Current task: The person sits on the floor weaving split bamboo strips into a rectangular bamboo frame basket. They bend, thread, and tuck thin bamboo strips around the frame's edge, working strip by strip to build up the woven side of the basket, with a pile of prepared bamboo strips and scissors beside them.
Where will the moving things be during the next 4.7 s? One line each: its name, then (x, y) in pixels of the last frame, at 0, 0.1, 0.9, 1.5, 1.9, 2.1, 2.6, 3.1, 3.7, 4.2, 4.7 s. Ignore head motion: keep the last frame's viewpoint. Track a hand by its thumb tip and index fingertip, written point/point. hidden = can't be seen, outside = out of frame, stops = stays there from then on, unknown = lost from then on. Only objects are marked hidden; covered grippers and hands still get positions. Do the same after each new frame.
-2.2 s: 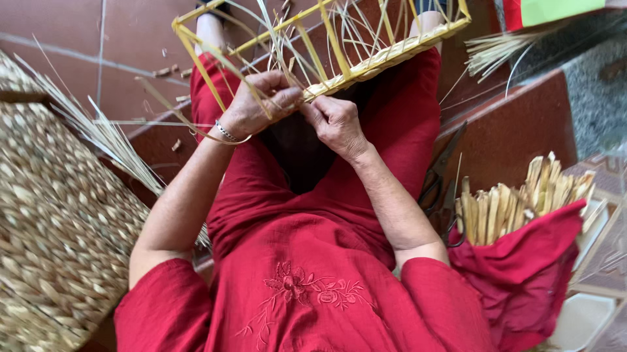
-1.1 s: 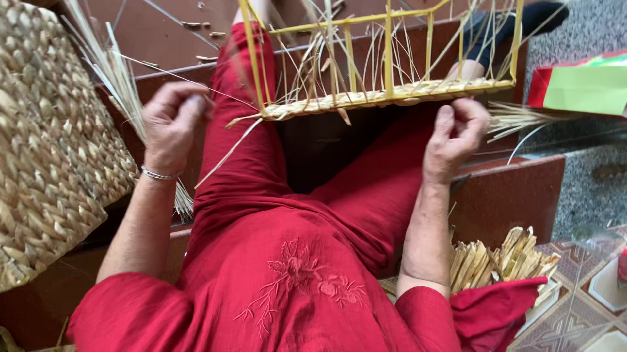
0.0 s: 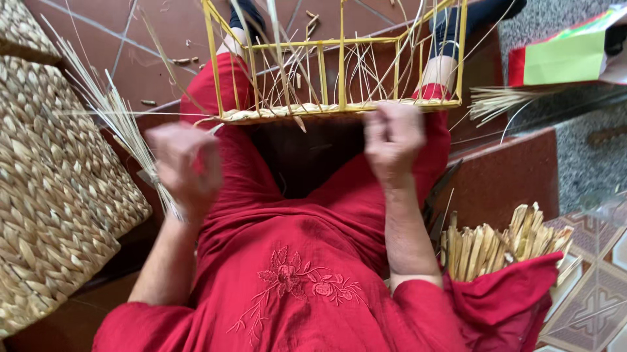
yellow basket frame with woven base: (335, 66) (334, 65) (328, 59) (323, 65) (310, 64) (310, 63) (337, 70) (328, 68) stops
flat tan weaving strip: hidden hidden hidden hidden hidden hidden (482, 243) (371, 179) (407, 158) (381, 140) (379, 138)
left hand: (220, 139)/(219, 135) (247, 158)/(251, 152) (270, 90)/(268, 90) (241, 81)/(239, 75) (222, 77)/(222, 71) (224, 75)/(223, 68) (257, 113)/(259, 101) (282, 148)/(286, 143) (298, 175)/(304, 157) (331, 169)/(332, 180) (372, 141)/(375, 147)
right hand: (375, 108)/(381, 103) (350, 113)/(351, 102) (290, 87)/(293, 89) (427, 192)/(430, 190) (451, 233)/(455, 233) (477, 233)/(484, 230) (419, 185)/(417, 187) (310, 178)/(319, 168) (390, 157)/(389, 150) (398, 132)/(395, 126) (398, 125)/(387, 128)

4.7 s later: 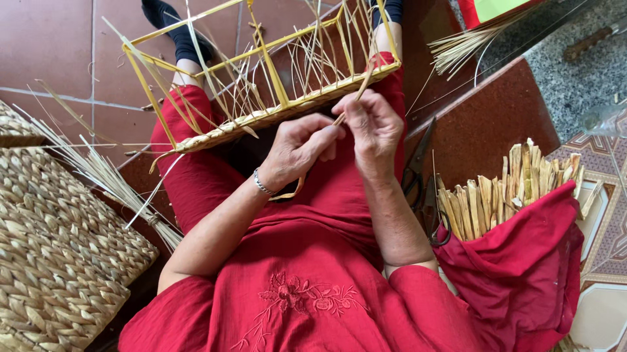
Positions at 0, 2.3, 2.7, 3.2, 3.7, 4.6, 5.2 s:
yellow basket frame with woven base: (266, 70) (266, 70) (266, 70) (282, 68) stops
flat tan weaving strip: (338, 121) (361, 112) (317, 156) (259, 130) (256, 128) (259, 126) (259, 133)
left hand: (333, 126)/(341, 131) (288, 185)/(282, 183) (255, 153)/(255, 146) (243, 125)/(245, 123) (244, 121)/(252, 120) (255, 119)/(254, 114) (250, 118)/(252, 118)

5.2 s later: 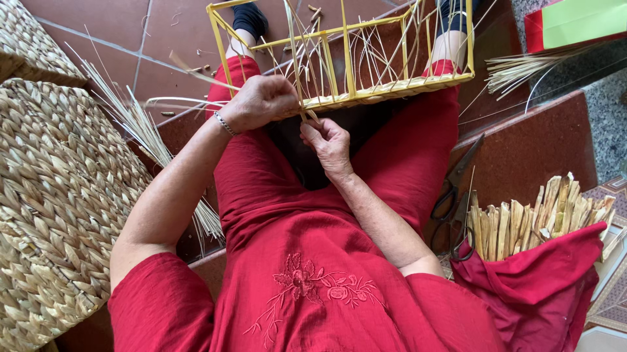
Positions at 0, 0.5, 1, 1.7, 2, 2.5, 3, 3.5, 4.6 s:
flat tan weaving strip: (304, 117) (324, 140) (388, 127) (322, 166) (322, 156) (324, 169) (315, 143) (316, 144) (309, 137)
left hand: (300, 100)/(300, 101) (303, 106)/(296, 86) (305, 107)/(301, 99) (305, 106)/(297, 84) (303, 107)/(304, 56) (308, 108)/(304, 60) (310, 106)/(312, 96) (307, 109)/(306, 96) (315, 108)/(316, 94)
right hand: (300, 120)/(301, 118) (333, 142)/(333, 136) (429, 156)/(411, 128) (328, 153)/(341, 175) (329, 120)/(339, 147) (331, 144)/(337, 169) (329, 105)/(315, 128) (308, 106)/(310, 114) (307, 105)/(312, 113)

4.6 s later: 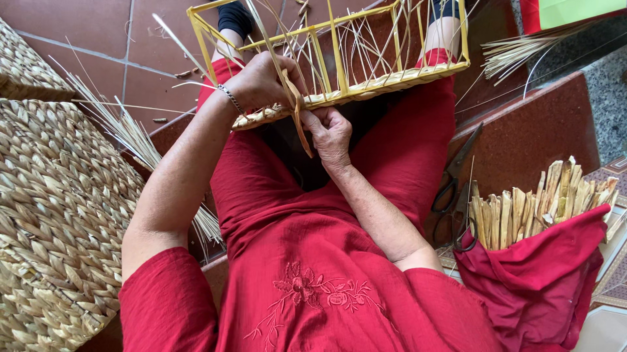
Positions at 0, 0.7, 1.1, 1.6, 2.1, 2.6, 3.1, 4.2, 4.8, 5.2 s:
flat tan weaving strip: (304, 137) (305, 136) (303, 136) (303, 138) (315, 127) (303, 117) (302, 118) (312, 131) (339, 160) (400, 148)
left hand: (307, 107)/(308, 92) (309, 107)/(309, 96) (315, 110)/(312, 100) (301, 110)/(311, 71) (295, 106)/(301, 90) (298, 108)/(300, 94) (296, 110)/(299, 98) (305, 119)/(299, 107) (302, 114)/(300, 107) (285, 112)/(300, 103)
right hand: (300, 104)/(305, 112) (300, 101)/(306, 105) (302, 104)/(311, 108) (307, 121)/(304, 116) (324, 154)/(323, 152) (303, 122)/(308, 111) (308, 112)/(309, 106) (310, 137)/(314, 136) (353, 177)/(349, 172) (443, 177)/(426, 157)

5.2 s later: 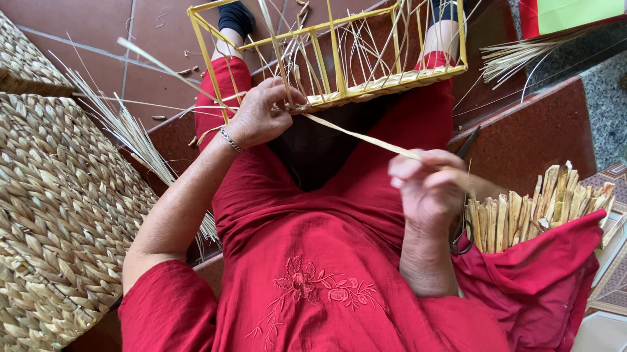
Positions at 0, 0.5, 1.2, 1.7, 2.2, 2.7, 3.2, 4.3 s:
flat tan weaving strip: (397, 150) (328, 153) (313, 154) (295, 150) (302, 141) (294, 146) (302, 135) (309, 116)
left hand: (283, 111)/(299, 103) (300, 101)/(293, 78) (295, 95)/(295, 86) (307, 104)/(299, 96) (303, 103)/(306, 95) (306, 112)/(308, 102) (285, 115)/(303, 91) (303, 112)/(295, 105)
right hand: (439, 179)/(423, 159) (337, 146)/(332, 166) (322, 111)/(316, 122) (305, 111)/(311, 121) (304, 107)/(312, 117) (304, 115)/(313, 115) (322, 143)/(321, 136) (300, 114)/(306, 104)

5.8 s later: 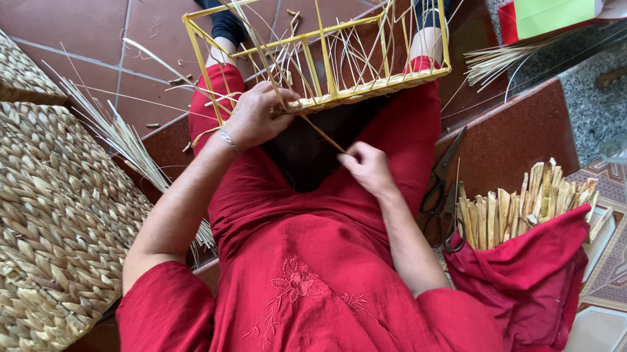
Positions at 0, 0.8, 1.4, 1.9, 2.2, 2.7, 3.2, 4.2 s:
flat tan weaving strip: (331, 142) (344, 173) (321, 159) (303, 154) (292, 140) (289, 139) (286, 138) (298, 122)
left hand: (288, 117)/(294, 101) (291, 97)/(297, 81) (288, 87)/(291, 69) (294, 91)/(291, 84) (305, 96)/(299, 88) (309, 105)/(306, 94) (308, 110)/(313, 101) (288, 136)/(302, 91)
right hand: (338, 153)/(343, 152) (361, 154)/(359, 159) (318, 151)/(322, 163) (309, 111)/(308, 118) (315, 114)/(319, 123) (307, 107)/(314, 119) (308, 113)/(315, 117) (303, 129)/(309, 118)

